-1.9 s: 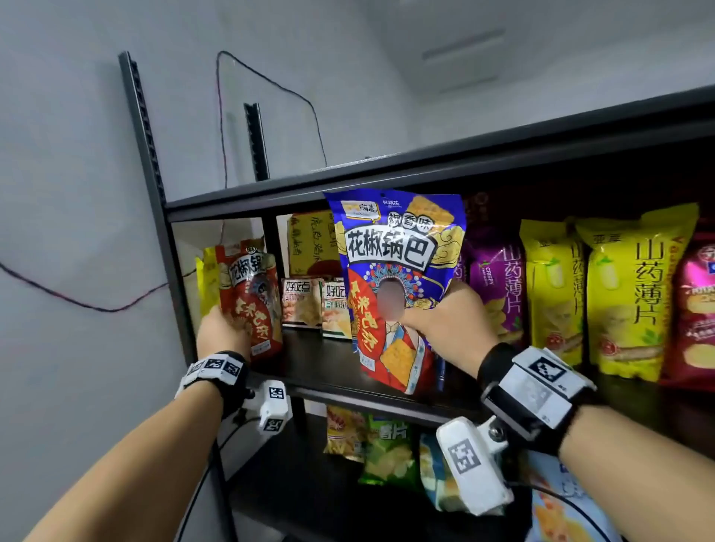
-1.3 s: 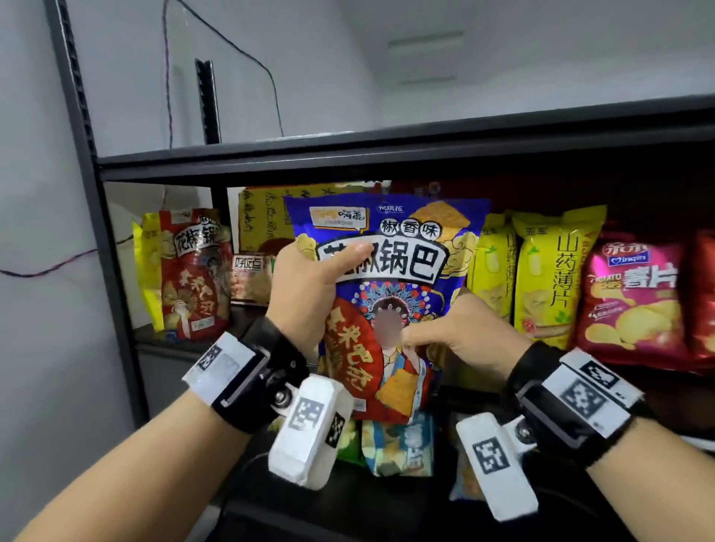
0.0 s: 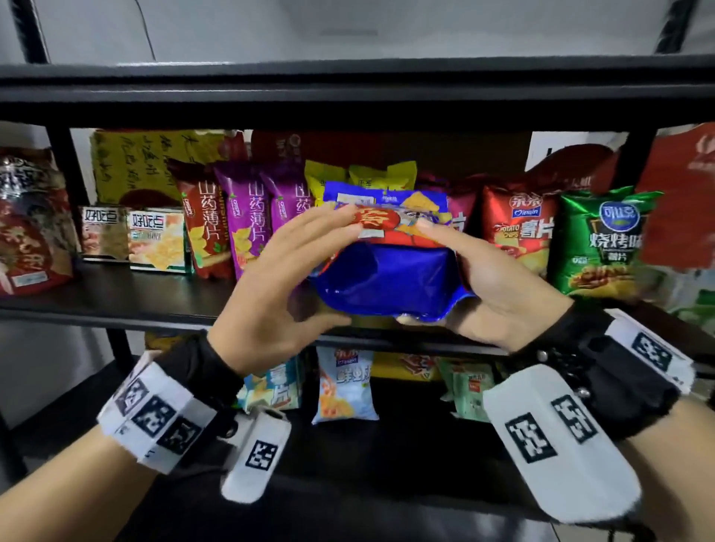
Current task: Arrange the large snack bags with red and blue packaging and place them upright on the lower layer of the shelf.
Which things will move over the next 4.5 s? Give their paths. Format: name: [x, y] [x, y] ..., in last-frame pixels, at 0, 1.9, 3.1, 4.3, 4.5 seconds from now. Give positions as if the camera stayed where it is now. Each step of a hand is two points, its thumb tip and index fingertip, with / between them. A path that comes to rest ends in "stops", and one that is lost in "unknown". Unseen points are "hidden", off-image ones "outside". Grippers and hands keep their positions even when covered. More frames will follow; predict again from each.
large red and blue snack bag: [389, 257] [464, 342] [411, 380] [404, 406] [409, 391]
left hand: [349, 302]/[358, 224] [355, 374]/[433, 316] [381, 382]/[358, 361] [393, 417]/[406, 393] [384, 381]/[382, 375]
right hand: [415, 222]/[390, 229] [475, 315]/[434, 297] [407, 417]/[412, 387] [414, 456]/[428, 418] [410, 424]/[428, 402]

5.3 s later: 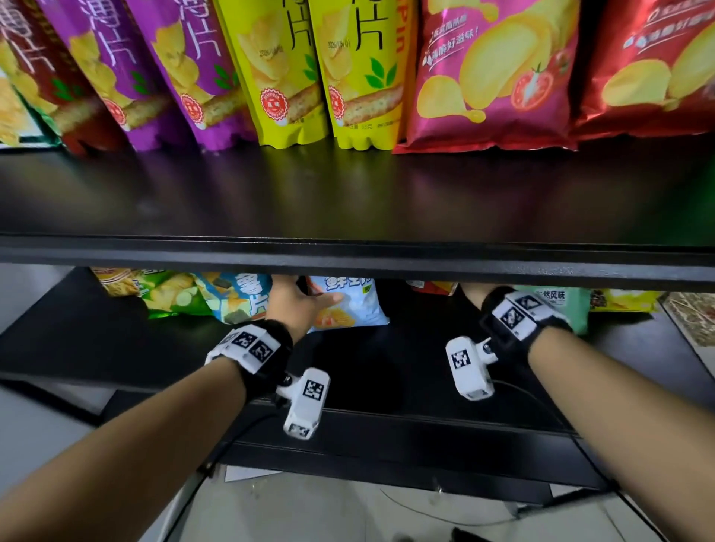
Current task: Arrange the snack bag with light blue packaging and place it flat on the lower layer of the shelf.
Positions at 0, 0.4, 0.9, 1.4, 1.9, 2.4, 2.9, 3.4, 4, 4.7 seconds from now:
large red and blue snack bag: [431, 287] [417, 291] [417, 291] [417, 291] [417, 291] [417, 291] [417, 291] [417, 291] [417, 291] hidden
light blue shrimp chip bag: [346, 300] [362, 308] [359, 318] [362, 324] [364, 325] [373, 340] [374, 369] [357, 362] [370, 362] [421, 344]
left hand: [342, 295]/[312, 293] [374, 309]/[350, 277] [363, 303]/[356, 278] [360, 299]/[362, 288] [377, 352]/[363, 300] [353, 313]/[359, 298] [362, 364]/[378, 328] [364, 359]/[350, 305] [388, 354]/[387, 297] [368, 400]/[400, 310]
right hand: [440, 274]/[435, 268] [398, 298]/[403, 275] [371, 305]/[375, 287] [373, 300]/[378, 291] [405, 262]/[409, 295] [377, 317]/[373, 304] [382, 313]/[359, 328] [379, 343]/[378, 313] [435, 272]/[411, 301] [415, 321]/[405, 305]

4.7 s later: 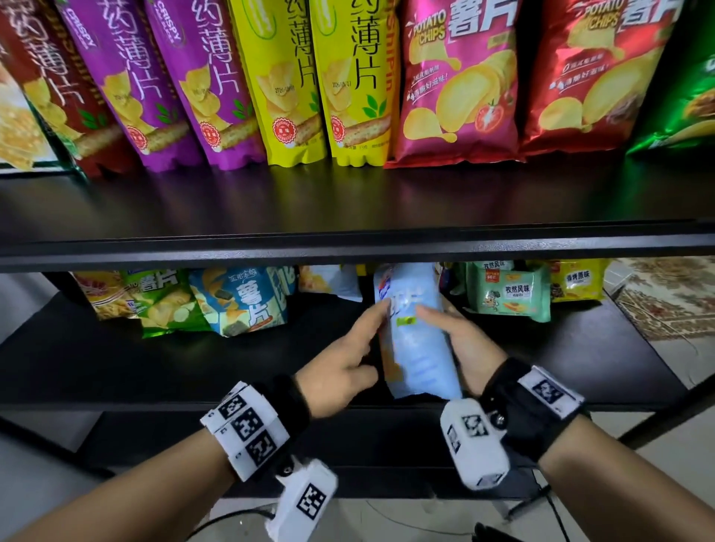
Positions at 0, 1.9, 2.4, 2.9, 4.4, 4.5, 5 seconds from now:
light blue shrimp chip bag: [416, 330] [453, 316] [452, 308] [454, 320] stops
light blue shrimp chip bag: [331, 279] [353, 289] [360, 290] [359, 294] [332, 339] [337, 335] [334, 333]
left hand: [375, 380]/[396, 301] [323, 281]/[319, 271] [339, 278]/[328, 273] [342, 283]/[337, 277] [307, 287]/[319, 298] [338, 309]/[335, 299] [339, 324]/[322, 301]
right hand: [409, 311]/[397, 301] [457, 333]/[473, 296] [397, 312]/[419, 279] [405, 301]/[396, 308] [370, 276]/[370, 325] [379, 268]/[388, 312] [344, 305]/[346, 301]

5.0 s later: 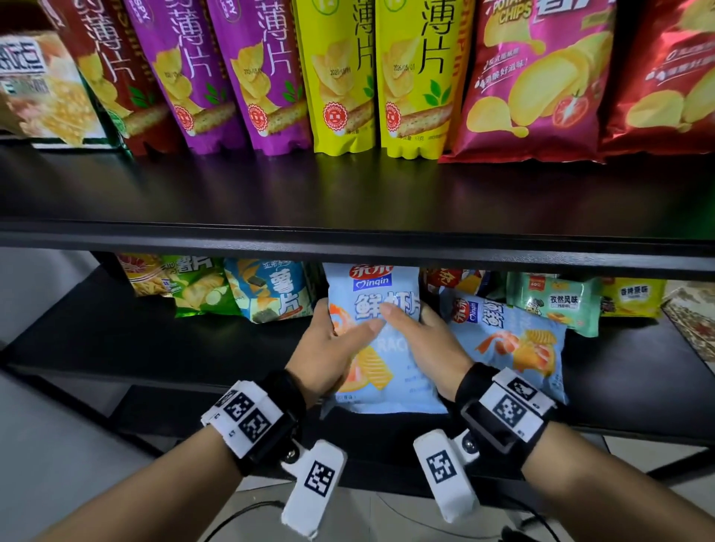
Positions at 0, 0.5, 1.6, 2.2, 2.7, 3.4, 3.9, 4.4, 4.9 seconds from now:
light blue shrimp chip bag: [378, 338] [396, 321] [388, 308] [398, 336] [365, 323] [384, 322] [361, 331] [374, 343] [373, 322]
left hand: [376, 324]/[358, 297] [368, 381]/[373, 294] [389, 333]/[368, 293] [348, 384]/[378, 309] [386, 321]/[360, 287] [373, 340]/[357, 280] [373, 328]/[369, 306] [356, 316]/[381, 339] [379, 337]/[371, 313]
right hand: [381, 304]/[382, 300] [404, 283]/[391, 295] [447, 274]/[375, 314] [408, 363]/[398, 311] [400, 364]/[373, 309] [380, 352]/[393, 314] [390, 333]/[388, 299] [377, 331]/[363, 352] [420, 323]/[426, 298]

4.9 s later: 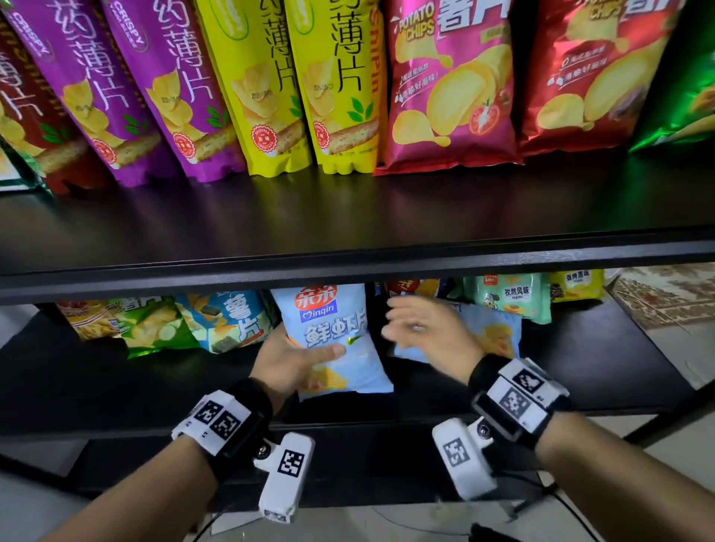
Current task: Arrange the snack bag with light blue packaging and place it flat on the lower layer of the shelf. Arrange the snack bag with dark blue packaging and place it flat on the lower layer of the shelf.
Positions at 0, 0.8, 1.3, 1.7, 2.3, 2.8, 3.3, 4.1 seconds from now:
light blue shrimp chip bag: [475, 330] [446, 343] [385, 311] [355, 313] [320, 314] [355, 300] stops
light blue shrimp chip bag: [332, 339] [340, 308] [331, 304] [323, 300] [309, 294] hidden hidden hidden
dark blue potato chip bag: [225, 318] [225, 318] [225, 318] [225, 318] [228, 319] [234, 322] [259, 349] [281, 363]
left hand: [341, 352]/[332, 329] [340, 289]/[330, 301] unknown
right hand: [380, 334]/[384, 307] [434, 338]/[440, 329] [379, 310]/[387, 296] [356, 294]/[375, 306] [331, 287]/[332, 305] [244, 294]/[256, 298] [282, 332]/[282, 303] [289, 289]/[312, 326]

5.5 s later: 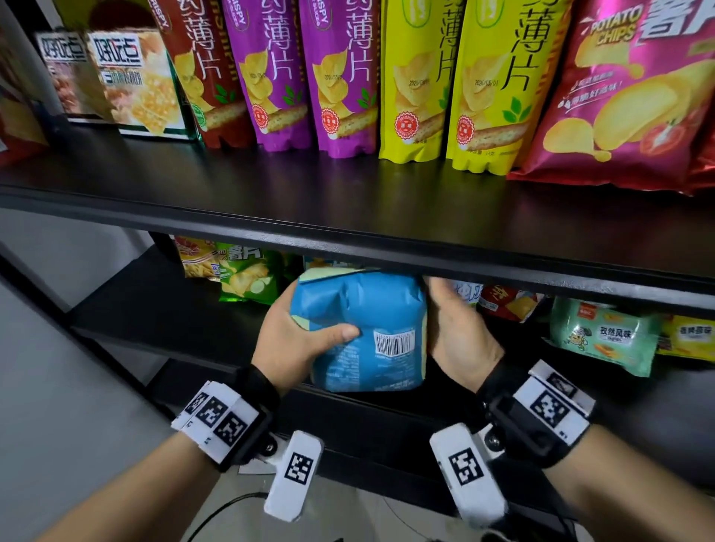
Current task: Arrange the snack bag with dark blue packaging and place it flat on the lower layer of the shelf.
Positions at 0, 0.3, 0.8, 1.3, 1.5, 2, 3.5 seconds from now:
dark blue potato chip bag: [363, 331] [373, 331] [364, 338] [377, 342] [391, 348] [361, 324] [335, 320]
left hand: [359, 332]/[339, 281] [374, 326]/[347, 265] [353, 299]/[335, 281] [310, 312]/[341, 275] [357, 378]/[364, 283] [351, 314]/[356, 300] [313, 332]/[296, 321]
right hand: [413, 275]/[380, 274] [378, 308]/[384, 289] [378, 305]/[382, 282] [389, 315]/[374, 302] [399, 306]/[385, 298] [387, 307]/[369, 302] [337, 345]/[353, 310]

